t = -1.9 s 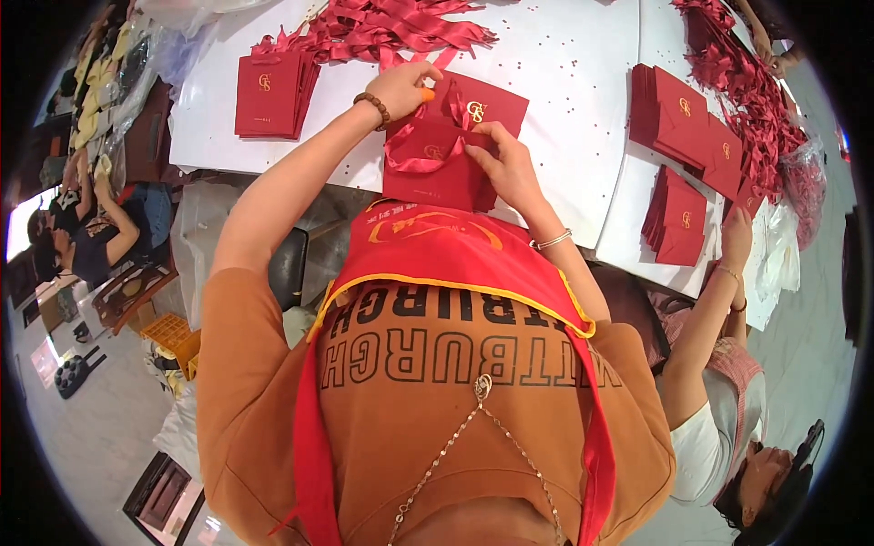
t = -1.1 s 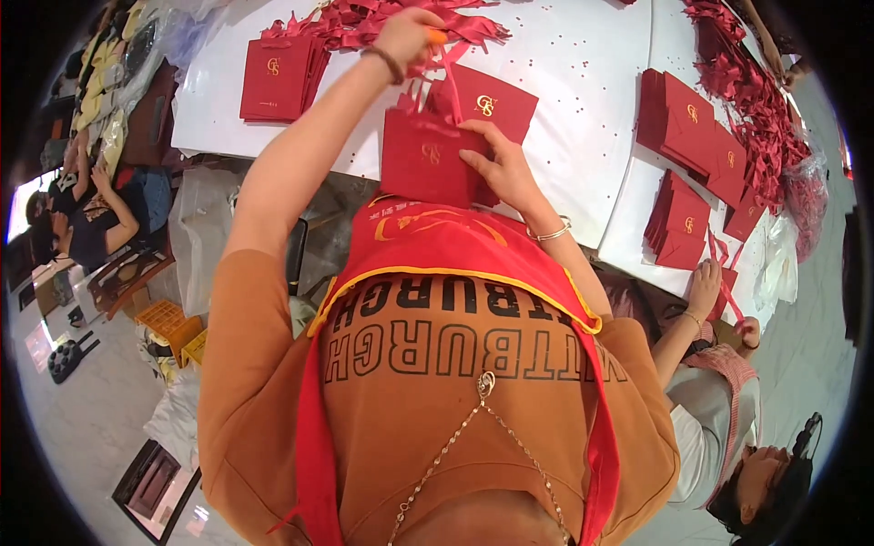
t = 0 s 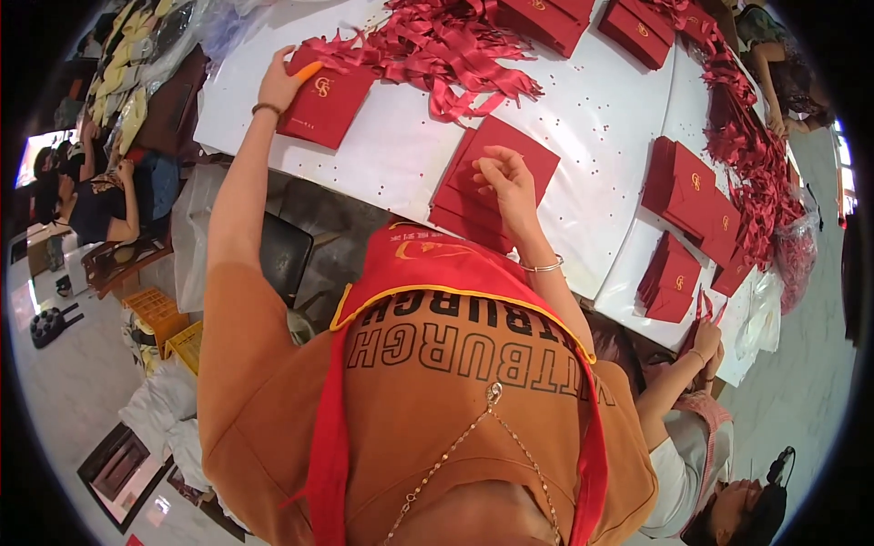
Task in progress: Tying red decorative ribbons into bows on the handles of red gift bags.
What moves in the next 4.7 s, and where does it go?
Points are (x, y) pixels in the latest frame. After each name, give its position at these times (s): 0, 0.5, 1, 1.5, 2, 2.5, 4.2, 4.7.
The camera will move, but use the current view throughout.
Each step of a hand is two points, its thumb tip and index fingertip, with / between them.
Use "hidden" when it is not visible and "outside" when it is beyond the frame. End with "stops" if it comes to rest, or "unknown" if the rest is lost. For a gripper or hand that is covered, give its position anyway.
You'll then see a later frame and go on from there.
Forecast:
red gift bag with gold logo: (325, 100) (319, 96) (307, 102) stops
red gift bag with gold logo: (503, 171) (503, 171) (503, 171) (503, 171) (503, 171) (503, 171) (495, 211) (500, 216)
red satin ribbon: hidden hidden hidden (514, 80) (445, 141) (451, 145) (427, 138) (415, 173)
left hand: (317, 63)/(302, 54) (310, 58)/(300, 53) (459, 60)/(469, 50) (518, 72)/(521, 63) (447, 114)/(447, 110) (439, 141)/(440, 134) (482, 163)/(481, 153) (480, 158)/(472, 158)
right hand: (486, 162)/(486, 150) (487, 161)/(486, 154) (534, 167)/(532, 160) (533, 166)/(532, 160) (490, 155)/(507, 125) (490, 158)/(499, 137) (490, 172)/(490, 155) (495, 184)/(499, 171)

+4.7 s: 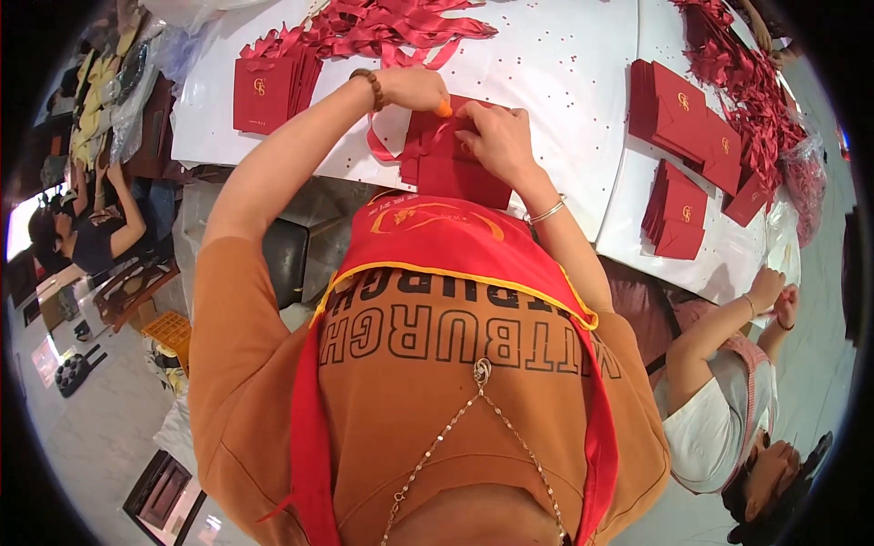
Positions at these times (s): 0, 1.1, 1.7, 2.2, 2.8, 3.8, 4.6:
red gift bag with gold logo: (464, 161) (466, 160) (446, 162) (456, 159) (459, 160) (444, 164) (445, 157)
red satin ribbon: (378, 139) (425, 146) (403, 158) (461, 116) hidden (431, 159) (428, 157)
left hand: (442, 111)/(435, 114) (412, 91)/(401, 89) (433, 100)/(437, 96) (458, 117)/(461, 105) (472, 128)/(478, 109) (473, 115)/(457, 117) (473, 125)/(460, 129)
right hand: (462, 133)/(464, 120) (463, 127)/(467, 112) (460, 131)/(463, 113) (484, 133)/(490, 124) (486, 135)/(488, 127) (480, 139)/(478, 126) (466, 140)/(486, 128)

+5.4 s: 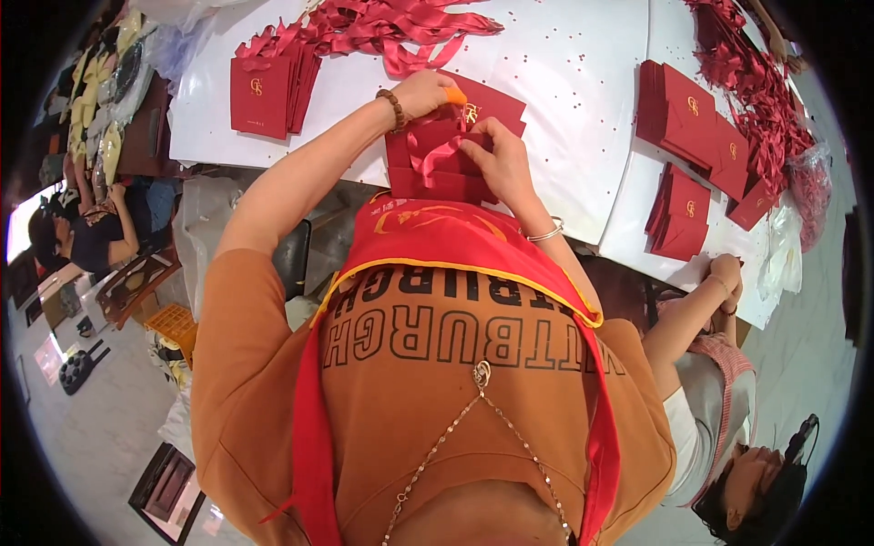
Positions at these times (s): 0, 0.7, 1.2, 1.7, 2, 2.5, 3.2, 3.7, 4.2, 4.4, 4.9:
red gift bag with gold logo: (440, 161) (437, 164) (460, 157) (466, 151) (465, 150) (465, 152) (468, 157) stops
red satin ribbon: (432, 156) (432, 157) (534, 105) (464, 79) (464, 79) (464, 79) (462, 81) stops
red satin ribbon: hidden hidden hidden (448, 49) (463, 27) (308, 46) (373, 111) stops
left hand: (464, 92)/(459, 104) (475, 76)/(480, 66) (476, 105)/(484, 100) (440, 57)/(433, 58) (443, 39)/(432, 38) (302, 8)/outside (438, 115)/(453, 104) (446, 119)/(449, 109) (441, 125)/(439, 119) stops
right hand: (462, 146)/(476, 139) (466, 155)/(470, 140) (498, 142)/(503, 121) (498, 127)/(497, 123) (465, 124)/(464, 112) (465, 119)/(468, 102) stops

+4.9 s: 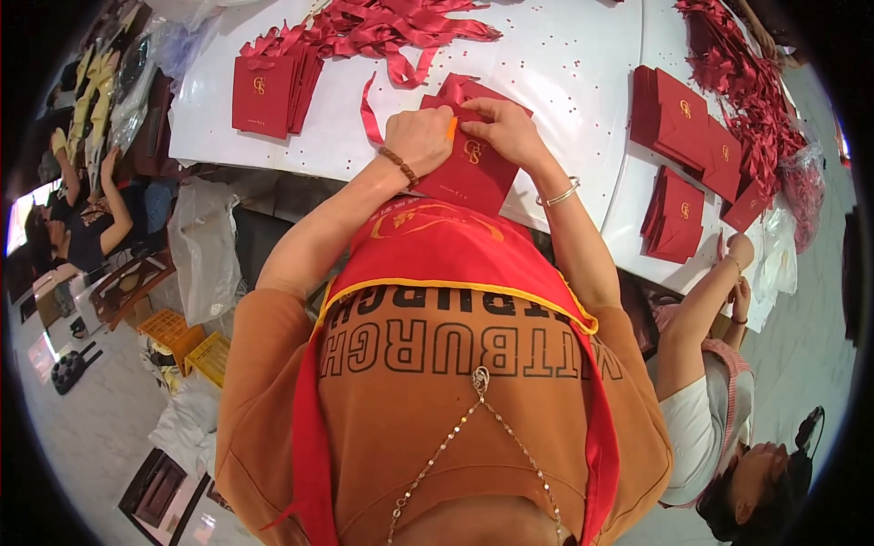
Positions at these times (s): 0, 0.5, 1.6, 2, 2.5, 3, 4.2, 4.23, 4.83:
red satin ribbon: (369, 115) (369, 103) (415, 165) (411, 139) (417, 136) (412, 162) (479, 122) (479, 122) hidden
left hand: (444, 128)/(440, 124) (454, 106)/(446, 103) (458, 120)/(452, 120) (386, 71)/(371, 76) (423, 88)/(422, 88) (456, 117)/(463, 113) (479, 134)/(479, 130) (479, 134)/(479, 130) (479, 142)/(478, 122)
right hand: (465, 126)/(463, 108) (462, 127)/(464, 110) (464, 140)/(469, 131) (467, 124)/(475, 117) (457, 126)/(464, 111) (491, 149)/(496, 128) (493, 142)/(495, 127) stops

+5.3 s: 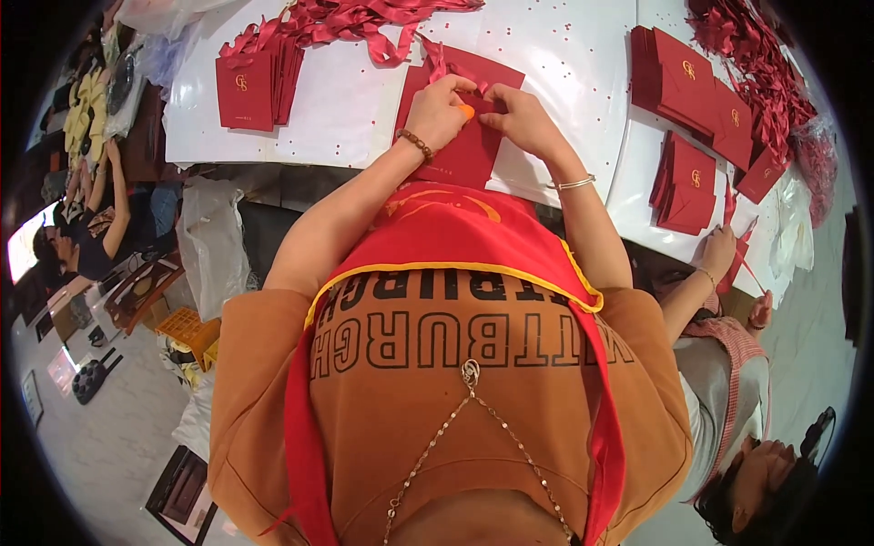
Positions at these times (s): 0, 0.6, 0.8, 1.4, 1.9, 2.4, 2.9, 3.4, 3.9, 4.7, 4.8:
red gift bag with gold logo: (452, 142) (453, 137) (452, 137) (446, 141) (432, 144) (430, 143) (429, 142) (430, 140) (418, 126) (255, 94) (246, 95)
red satin ribbon: (437, 59) (430, 63) (430, 63) (432, 65) (424, 73) (416, 81) (419, 83) (422, 66) (425, 47) hidden hidden
red satin ribbon: hidden hidden hidden hidden (415, 140) (427, 131) (427, 131) (425, 130) (437, 66) hidden hidden
left hand: (468, 111)/(471, 92) (460, 108)/(466, 94) (464, 110)/(468, 96) (468, 109)/(461, 104) (459, 100)/(448, 107) (413, 57)/(412, 65) (429, 66)/(420, 60) (446, 73)/(447, 74) (401, 15)/(410, 9) (252, 99)/(239, 80) (237, 98)/(226, 81)
right hand: (484, 117)/(489, 103) (482, 111)/(477, 95) (481, 111)/(478, 99) (481, 118)/(480, 105) (467, 122)/(469, 106) (468, 125)/(472, 110) (467, 124)/(470, 109) (467, 117)/(468, 101) (461, 117)/(467, 80) (367, 73)/(364, 69) (345, 86)/(343, 78)

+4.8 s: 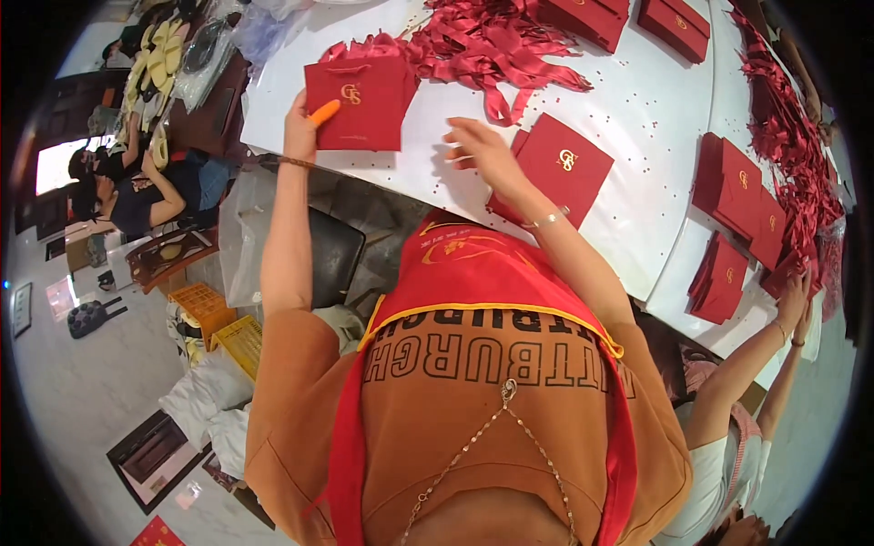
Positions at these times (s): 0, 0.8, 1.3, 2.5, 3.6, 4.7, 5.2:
red gift bag with gold logo: (354, 105) (328, 95) (299, 67) (349, 98) (377, 82) (363, 82) (363, 82)
stack of red gift bags: (382, 82) (350, 89) (308, 63) (359, 98) (373, 94) stops
red satin ribbon: hidden hidden hidden hidden hidden (468, 112) (483, 152)
left hand: (347, 107)/(335, 84) (322, 96)/(329, 85) (298, 71)/(308, 56) (338, 83)/(340, 73) (345, 72)/(314, 50) (513, 124)/(504, 113) (501, 123)/(491, 107)
right hand: (463, 132)/(457, 121) (335, 139)/(368, 86) (311, 100)/(338, 62) (370, 135)/(402, 106) (474, 227)/(453, 202) (560, 147)/(567, 134) (554, 152)/(565, 136)

